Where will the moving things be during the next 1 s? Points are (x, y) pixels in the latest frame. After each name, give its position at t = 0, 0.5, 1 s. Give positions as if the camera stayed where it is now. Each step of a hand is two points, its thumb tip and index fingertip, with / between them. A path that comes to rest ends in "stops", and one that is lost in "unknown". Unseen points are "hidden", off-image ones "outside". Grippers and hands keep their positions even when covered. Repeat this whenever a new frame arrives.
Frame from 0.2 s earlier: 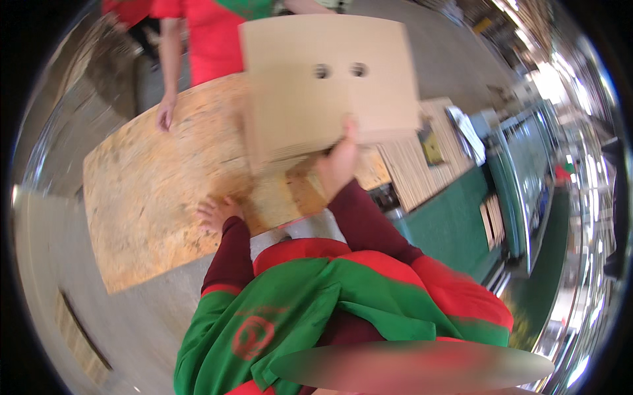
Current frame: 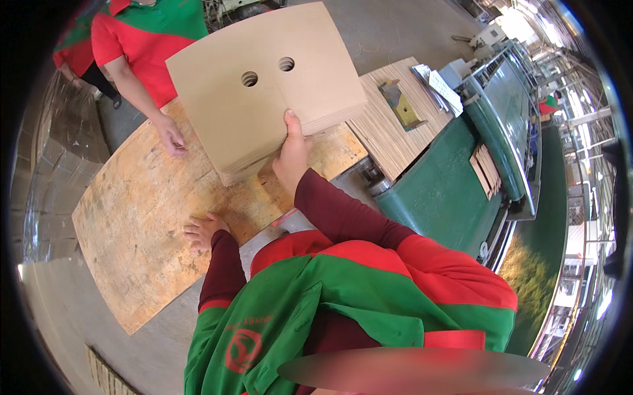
stack of brown cardboard sheets with two holes: (267, 89) (263, 107) (251, 105)
right hand: (291, 114)/(297, 116) (288, 121)/(275, 121) (347, 163)/(338, 162)

